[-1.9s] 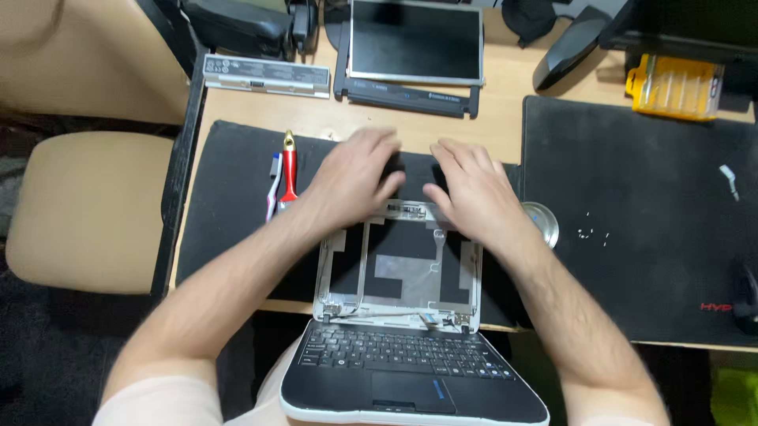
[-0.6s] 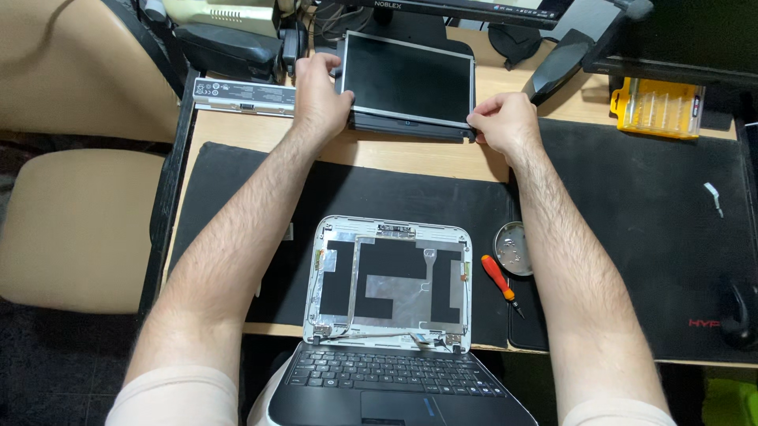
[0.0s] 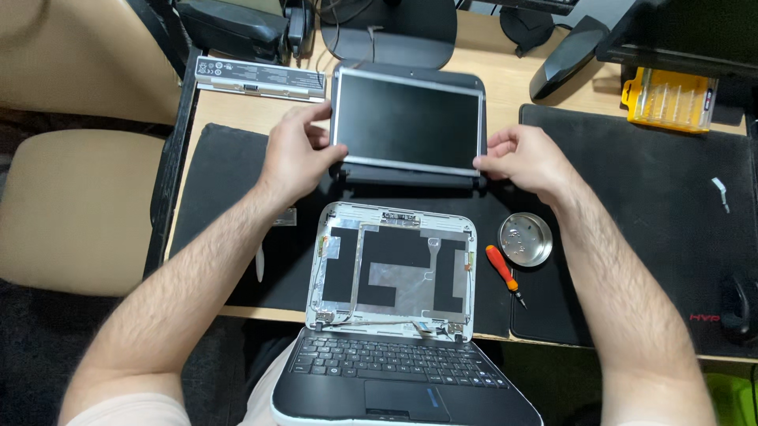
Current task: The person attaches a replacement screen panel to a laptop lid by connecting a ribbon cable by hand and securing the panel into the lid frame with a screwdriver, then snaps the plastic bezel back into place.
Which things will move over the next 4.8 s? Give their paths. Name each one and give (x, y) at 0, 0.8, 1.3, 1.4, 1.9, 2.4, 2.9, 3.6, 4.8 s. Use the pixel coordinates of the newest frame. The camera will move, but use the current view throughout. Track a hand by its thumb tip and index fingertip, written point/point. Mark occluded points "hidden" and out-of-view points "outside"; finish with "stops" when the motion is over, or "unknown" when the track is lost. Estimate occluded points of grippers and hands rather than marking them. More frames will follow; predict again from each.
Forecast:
LCD screen panel: (409, 121) (416, 136) (425, 134) (428, 134) (454, 129) (474, 206) (459, 223) (419, 348) (399, 366)
black plastic screen bezel: (409, 127) (415, 138) (424, 148) stops
thin beige cord: (336, 41) (336, 41) (336, 41) (336, 41) (336, 41) (344, 37) (365, 62) hidden hidden
left hand: (340, 151)/(326, 103) (369, 141)/(353, 136) (360, 132)/(355, 119) (357, 135)/(355, 118) (346, 149)/(360, 127) (350, 74)/(349, 80) (349, 113)/(361, 127) (314, 334)/(327, 328) (399, 312)/(403, 314)
right hand: (474, 167)/(490, 148) (467, 177)/(485, 150) (480, 140)/(484, 125) (484, 138)/(485, 121) (529, 125)/(525, 106) (557, 207)/(556, 178) (536, 251)/(541, 221) (492, 358)/(473, 348) (478, 364)/(449, 358)

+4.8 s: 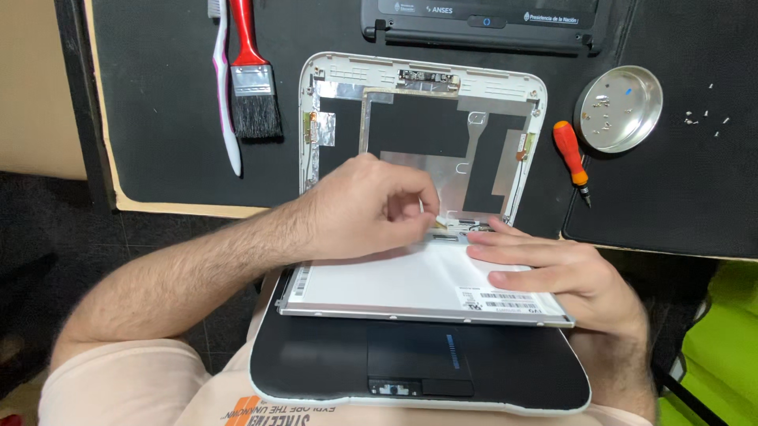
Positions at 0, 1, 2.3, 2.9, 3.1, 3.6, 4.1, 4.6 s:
LCD screen panel: (420, 280) (416, 275) (419, 261) (420, 269) (421, 270) (421, 269) (422, 273) (416, 277)
small black and white laptop: (412, 240) (410, 236) (416, 193) stops
display ribbon cable: (434, 222) (418, 199) (447, 182) (442, 201) (440, 202) (440, 205) stops
left hand: (422, 221)/(428, 223) (288, 246)/(297, 189) (396, 320)/(403, 208) (405, 360)/(414, 217) (404, 356)/(416, 219) (404, 360)/(419, 222) (400, 364)/(416, 226) (396, 369)/(409, 232)
right hand: (525, 290)/(487, 281) (536, 265)/(526, 210) (463, 191)/(461, 183) (454, 226)/(455, 220) (457, 220)/(460, 219) (460, 225)/(487, 224) (455, 225)/(456, 216) (455, 218)/(454, 215)

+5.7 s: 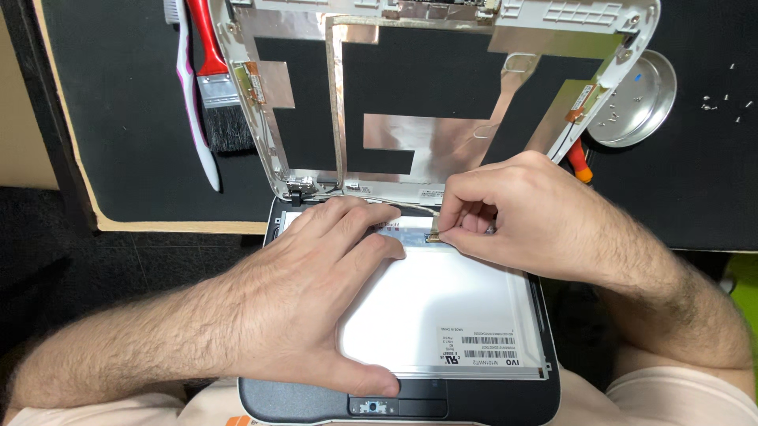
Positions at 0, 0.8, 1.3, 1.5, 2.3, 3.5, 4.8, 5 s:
right hand: (449, 228)/(450, 240) (451, 227)/(448, 231) (456, 222)/(441, 222) (446, 222)/(437, 225) (449, 224)/(432, 214) (445, 225)/(428, 212) (450, 220)/(424, 212) (449, 214)/(422, 215)

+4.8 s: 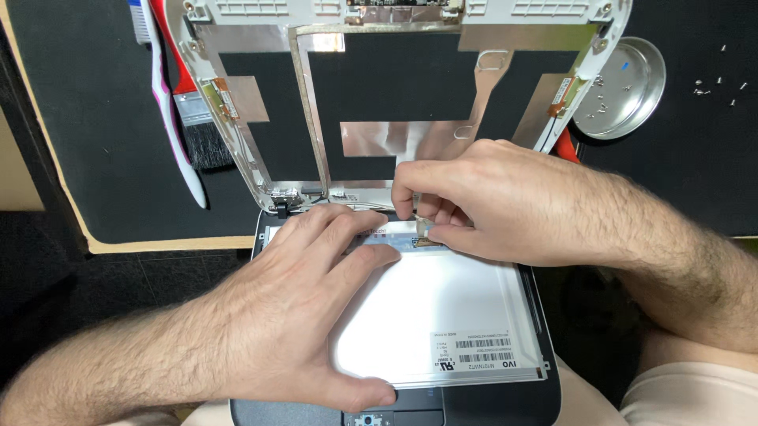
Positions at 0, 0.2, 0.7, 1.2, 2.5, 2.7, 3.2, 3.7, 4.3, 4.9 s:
LCD screen panel: (394, 302) (394, 302) (395, 303) (395, 304) (392, 297) (389, 295) (387, 284) (421, 197) (404, 127) (397, 125)
display ribbon cable: (422, 228) (422, 228) (417, 231) (421, 231) (367, 256) stops
left hand: (384, 401)/(392, 257) (384, 403)/(392, 258) (389, 399)/(390, 252) (388, 402)/(391, 254) (302, 350)/(329, 279) (242, 280)/(280, 274) (249, 264)/(261, 250) (243, 215)/(246, 207) (239, 170)/(239, 164) (230, 164)/(234, 165)
right hand: (440, 224)/(412, 217) (437, 218)/(411, 220) (430, 225)/(407, 230) (444, 233)/(419, 221) (510, 272)/(477, 261) (531, 262)/(500, 266) (518, 274)/(508, 258) (572, 171)/(556, 176) (544, 154)/(568, 139) (540, 153)/(567, 133)

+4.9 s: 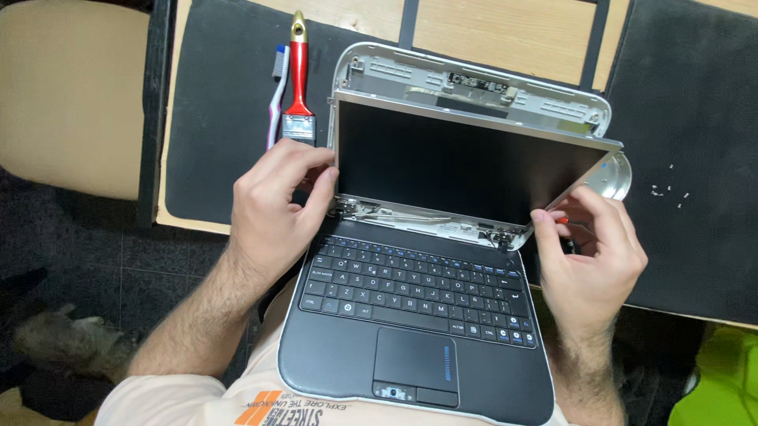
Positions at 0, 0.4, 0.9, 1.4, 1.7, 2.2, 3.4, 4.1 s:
LCD screen panel: (450, 163) (447, 158) (448, 162) (453, 156) (447, 153) (448, 154) (427, 199) (429, 203)
small black and white laptop: (422, 237) (422, 237) (422, 237) (426, 237) (422, 234) (422, 235) (414, 277) (414, 277)
left hand: (329, 165)/(334, 165) (332, 164)/(336, 160) (334, 167)/(335, 161) (334, 190)/(329, 142) (331, 196)/(337, 158) (333, 200)/(340, 158) (327, 231)/(336, 192) (344, 244)/(368, 168)
right hand: (542, 206)/(563, 193) (541, 207)/(566, 189) (539, 208)/(563, 191) (536, 208)/(575, 176) (515, 239)/(567, 179) (516, 236)/(568, 179) (496, 267)/(525, 198) (491, 264)/(507, 196)

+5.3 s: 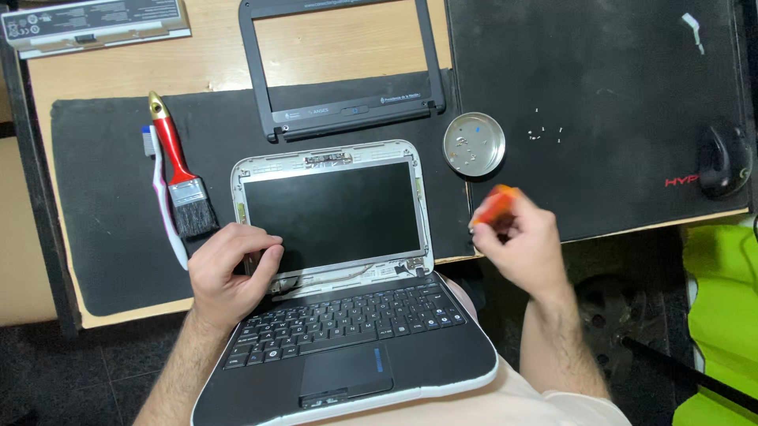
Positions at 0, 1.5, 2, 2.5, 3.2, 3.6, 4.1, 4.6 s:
orange-handled screwdriver: (491, 211) (561, 162) (556, 164) (430, 184) (288, 191) (299, 188) (299, 193) (295, 193)
tiny silver screw: (532, 137) (532, 135) (527, 135) (400, 175) (312, 208) (313, 209) (317, 208) (307, 212)
left hand: (280, 241)/(284, 243) (282, 237)/(287, 241) (279, 239)/(285, 241) (288, 228)/(293, 228) (320, 211)/(311, 206) stops
right hand: (476, 226)/(482, 215) (556, 162)/(556, 159) (553, 164)/(553, 162) (440, 183)/(444, 182) (341, 188)/(331, 191) (348, 186)/(338, 189) (346, 191)/(335, 191) (344, 190)/(331, 190)

